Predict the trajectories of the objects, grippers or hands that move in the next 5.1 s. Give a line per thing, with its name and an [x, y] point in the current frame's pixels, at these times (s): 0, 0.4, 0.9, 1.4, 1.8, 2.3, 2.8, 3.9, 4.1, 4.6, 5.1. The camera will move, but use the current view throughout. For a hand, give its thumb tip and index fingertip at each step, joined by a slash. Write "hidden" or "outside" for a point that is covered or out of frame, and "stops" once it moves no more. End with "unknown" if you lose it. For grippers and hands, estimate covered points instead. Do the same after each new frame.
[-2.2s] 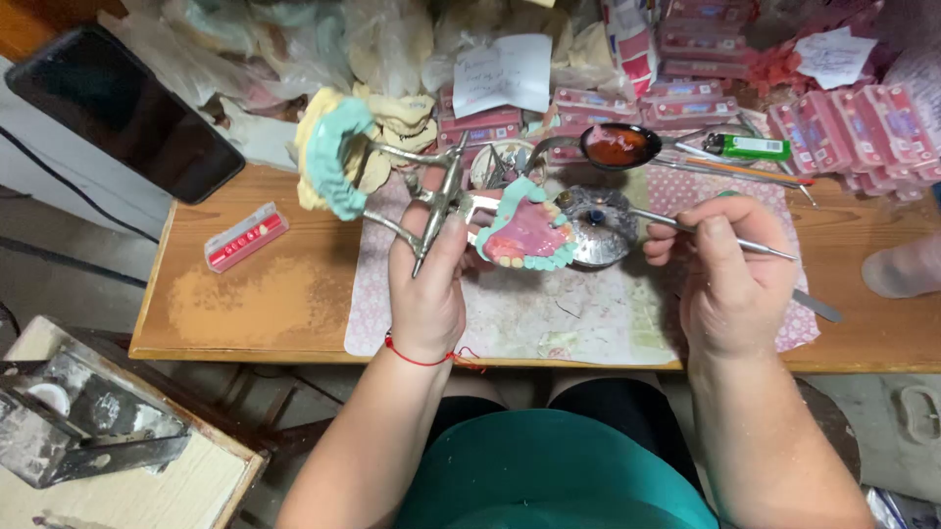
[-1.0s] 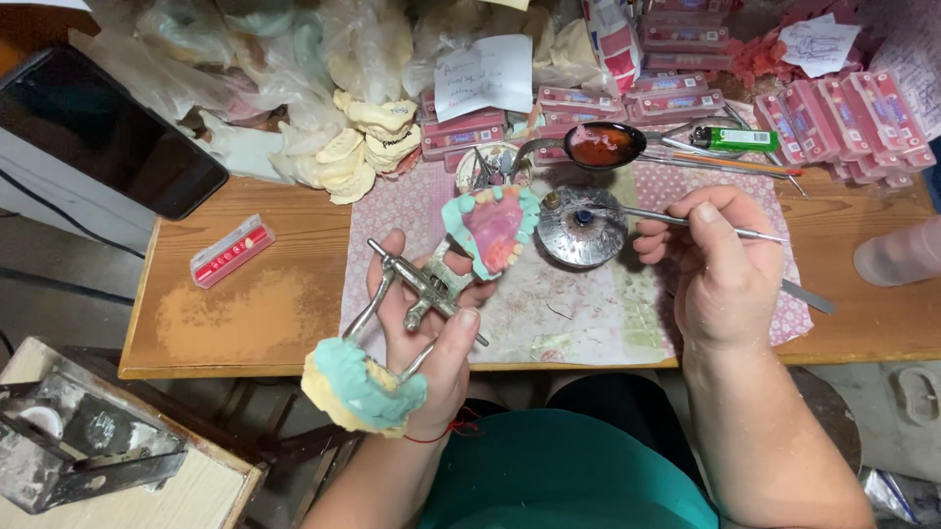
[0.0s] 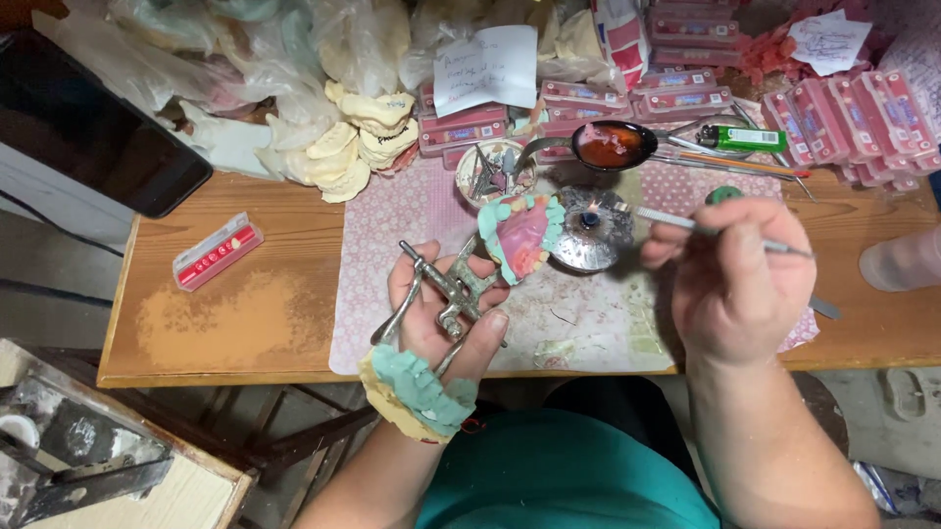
metal wax carving tool: [720, 234] [635, 284] [646, 275] [690, 234] [687, 235] [689, 237] [689, 236] [695, 250] [625, 296] stops
left hand: [497, 317]/[434, 252] [494, 315]/[430, 252] [487, 309]/[427, 245] [478, 299]/[422, 243] [477, 300]/[426, 240] [479, 300]/[428, 239] [481, 301]/[429, 239] [483, 303]/[423, 240] [479, 300]/[424, 239] stops
right hand: [736, 218]/[704, 219] [649, 291]/[626, 278] [670, 284]/[636, 264] [685, 220]/[674, 221] [685, 220]/[674, 222] [684, 222]/[672, 221] [685, 223]/[674, 221] [680, 234]/[664, 229] [617, 302]/[596, 286] [615, 300]/[591, 290] [617, 293]/[594, 282]

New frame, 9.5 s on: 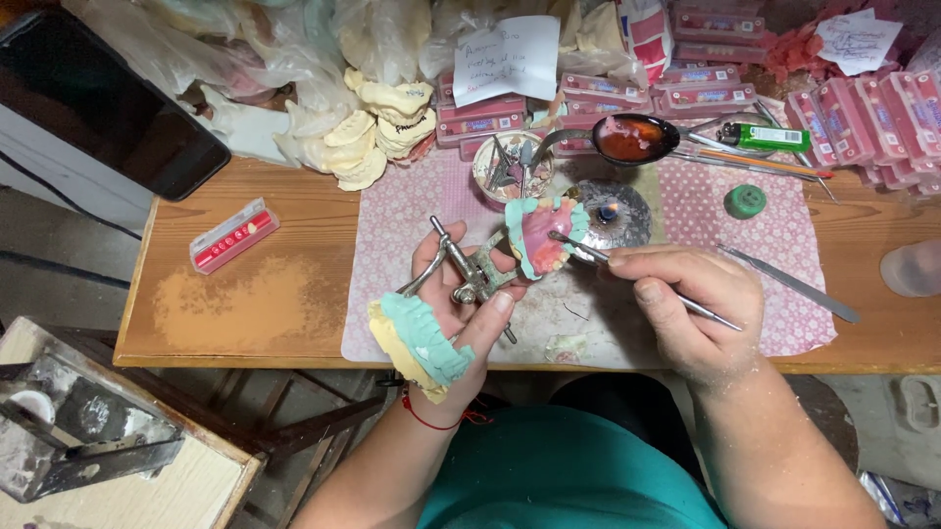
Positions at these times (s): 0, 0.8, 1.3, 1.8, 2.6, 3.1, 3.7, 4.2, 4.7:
metal wax carving tool: [647, 282] [638, 287] [651, 287] [735, 190] [697, 247] [686, 252] [670, 265] [681, 254] [690, 249]
right hand: [642, 283]/[619, 275] [633, 291]/[611, 278] [647, 291]/[623, 277] [742, 175]/[728, 174] [727, 235]/[693, 238] [709, 244]/[681, 244] [689, 257]/[659, 255] [701, 248]/[673, 245] [710, 241]/[686, 239]

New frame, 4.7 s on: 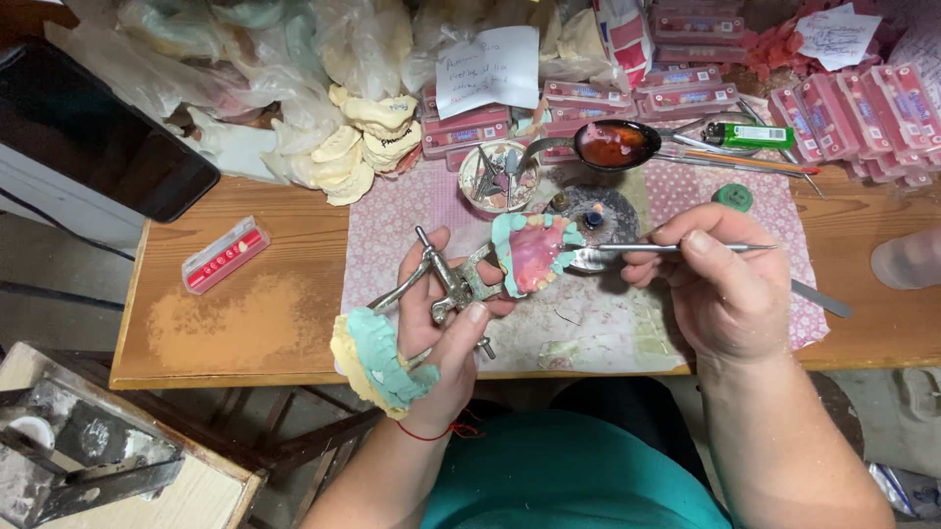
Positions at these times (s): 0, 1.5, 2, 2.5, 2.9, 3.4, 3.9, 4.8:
metal wax carving tool: [668, 248] [649, 243] [651, 248] [639, 262] [646, 265] [651, 256] [640, 287] [634, 311]
right hand: [686, 240]/[664, 239] [667, 237]/[648, 233] [672, 243]/[650, 237] [656, 260]/[633, 256] [665, 258]/[642, 257] [675, 248]/[649, 246] [659, 291]/[633, 280] [648, 328]/[618, 311]

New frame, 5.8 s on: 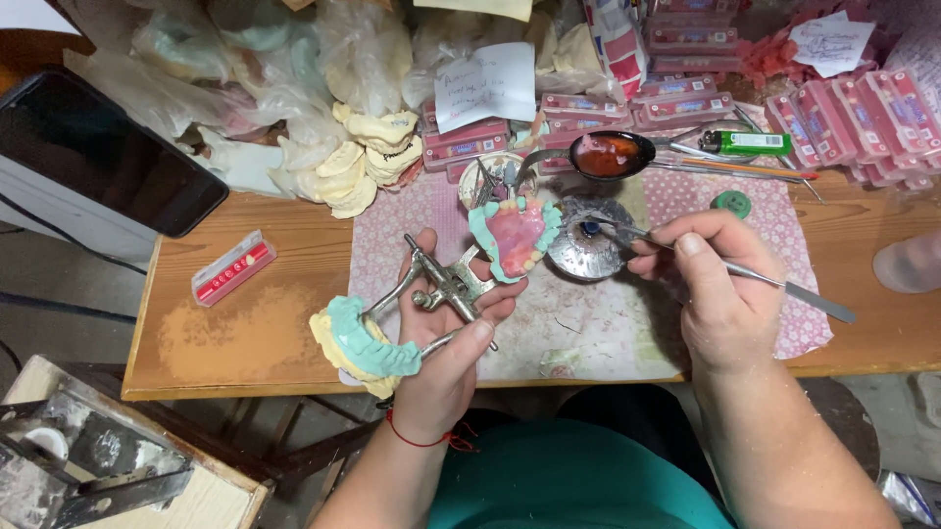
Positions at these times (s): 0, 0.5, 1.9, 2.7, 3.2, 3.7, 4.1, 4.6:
metal articulator with dental casts: [451, 289] [451, 301] [455, 309] [443, 307] stops
metal wax carving tool: [688, 254] [693, 250] [598, 332] [586, 333] [589, 325] [600, 303] [604, 289] [597, 292]
left hand: [488, 320]/[428, 239] [487, 350]/[438, 269] [492, 351]/[436, 288] [464, 341]/[448, 285] [459, 338]/[452, 283] stops
right hand: [683, 235]/[663, 240] [690, 237]/[676, 234] [608, 351]/[591, 329] [597, 355]/[576, 327] [604, 344]/[580, 319] [619, 317]/[597, 297] [630, 295]/[606, 279] [620, 301]/[599, 281]

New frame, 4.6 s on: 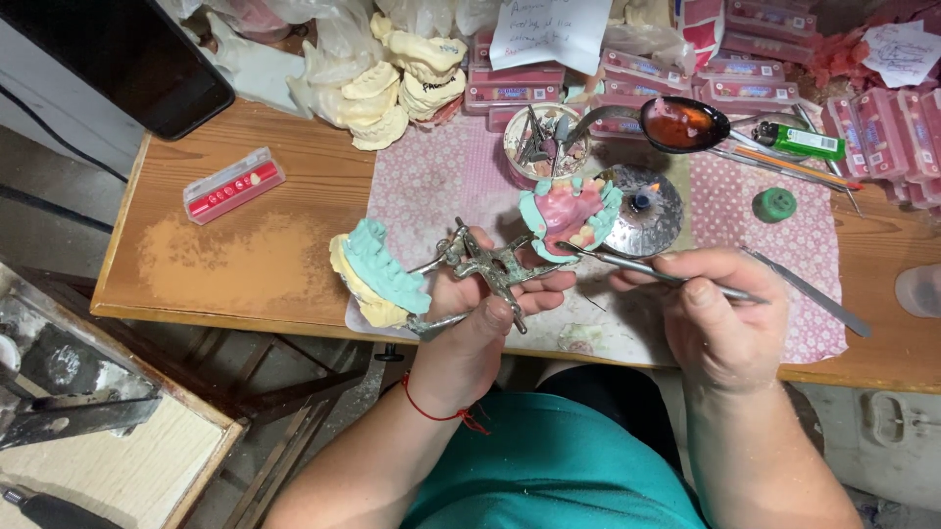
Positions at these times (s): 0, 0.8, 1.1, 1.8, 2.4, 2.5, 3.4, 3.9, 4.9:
metal wax carving tool: [662, 275] [688, 287] [660, 289] [648, 296] [651, 295] [651, 295] [660, 299] [677, 279] [701, 264]
right hand: [689, 288]/[663, 264] [718, 299]/[692, 283] [685, 309]/[659, 284] [669, 318]/[647, 290] [665, 319]/[643, 285] [669, 319]/[646, 285] [684, 319]/[660, 292] [703, 290]/[685, 273] [734, 273]/[712, 259]

